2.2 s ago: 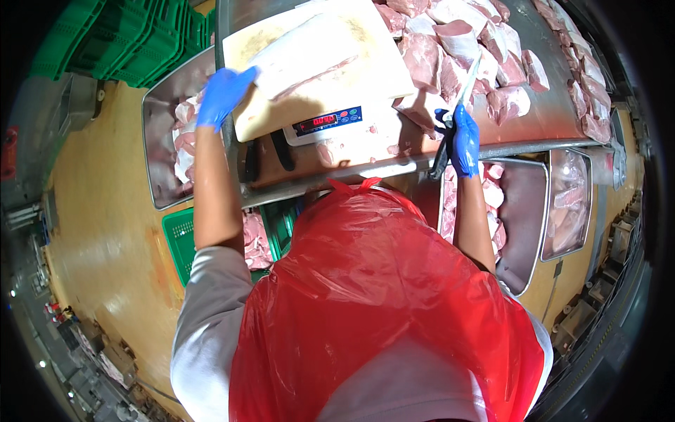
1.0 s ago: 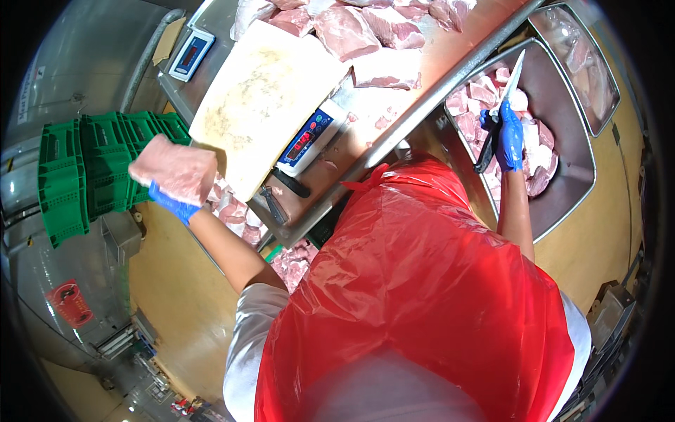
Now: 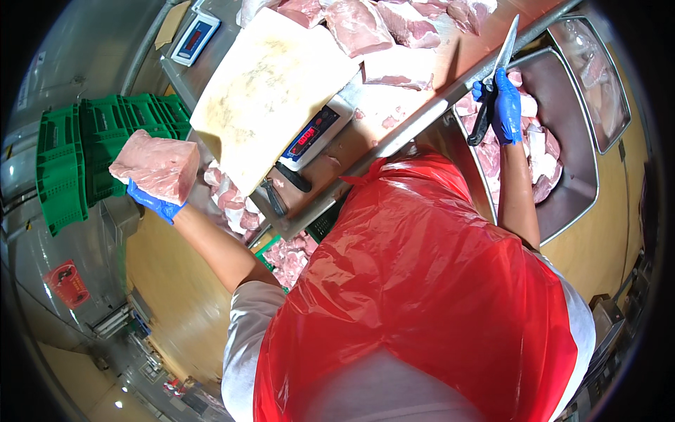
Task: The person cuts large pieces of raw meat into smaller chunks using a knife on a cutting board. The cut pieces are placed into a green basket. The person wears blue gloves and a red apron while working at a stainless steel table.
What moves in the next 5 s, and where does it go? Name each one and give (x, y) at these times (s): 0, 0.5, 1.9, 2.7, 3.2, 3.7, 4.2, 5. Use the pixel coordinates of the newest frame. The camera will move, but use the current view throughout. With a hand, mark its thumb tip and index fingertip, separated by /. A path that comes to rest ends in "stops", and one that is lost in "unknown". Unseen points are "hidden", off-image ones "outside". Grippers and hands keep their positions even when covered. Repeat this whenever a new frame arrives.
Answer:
black-handled butcher knife: (495, 78) (490, 81) (441, 73) (434, 40) (273, 59) (242, 96) (240, 106) (274, 109)
large fat-capped pork loin piece: (156, 166) (158, 150) (174, 138) (254, 89) (254, 89) (252, 84) (251, 83) (266, 79)
left hand: (130, 166)/(138, 153) (132, 151)/(134, 140) (167, 128)/(156, 121) (229, 167)/(221, 161) (193, 193)/(188, 186) (252, 123)/(238, 120) (253, 131)/(246, 128) (244, 123)/(230, 121)
right hand: (499, 69)/(488, 79) (494, 76)/(483, 85) (435, 74)/(435, 62) (430, 49)/(427, 46) (286, 81)/(290, 73) (257, 103)/(264, 94) (258, 113)/(260, 103) (292, 121)/(296, 110)

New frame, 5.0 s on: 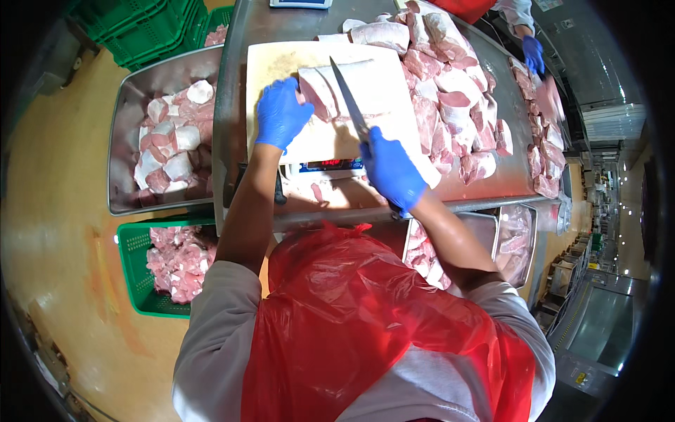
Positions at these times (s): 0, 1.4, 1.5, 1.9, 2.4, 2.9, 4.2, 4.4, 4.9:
black-handled butcher knife: (359, 123) (417, 169) (421, 166) (358, 133) (341, 140) (352, 124) (406, 155) (404, 130) (389, 148)
left hand: (305, 100)/(294, 86) (201, 236)/(194, 237) (189, 239)/(182, 240) (180, 148)/(178, 138) (303, 98)/(301, 90) (309, 102)/(298, 91) (322, 133)/(309, 131) (347, 127)/(332, 127) (325, 151)/(321, 152)
right hand: (365, 145)/(373, 141) (411, 177)/(410, 180) (413, 180)/(414, 182) (350, 151)/(360, 148) (346, 163)/(354, 154) (354, 152)/(362, 145) (423, 166)/(424, 157) (417, 149)/(419, 144) (409, 157)/(402, 147)

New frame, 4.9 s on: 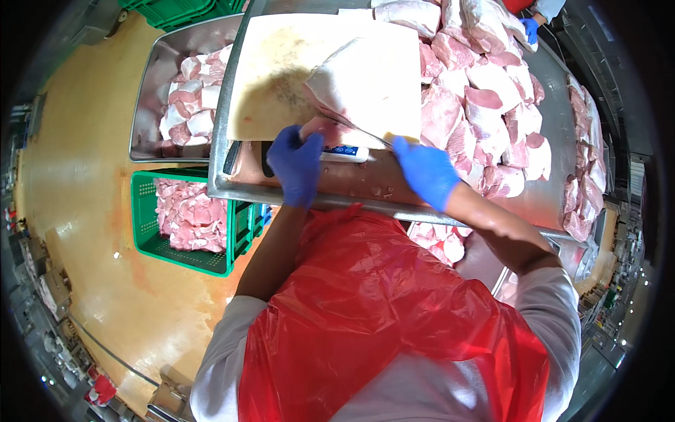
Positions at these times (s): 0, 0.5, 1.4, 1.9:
black-handled butcher knife: (382, 142) (406, 74) (321, 94) (395, 146)
large fat-capped pork loin piece: (350, 80) (350, 80) (338, 69) (324, 66)
left hand: (306, 135)/(303, 135) (225, 156)/(209, 132) (300, 103)/(295, 99) (282, 109)/(278, 109)
right hand: (403, 157)/(397, 143) (420, 74)/(415, 79) (333, 118)/(342, 110) (409, 159)/(410, 145)

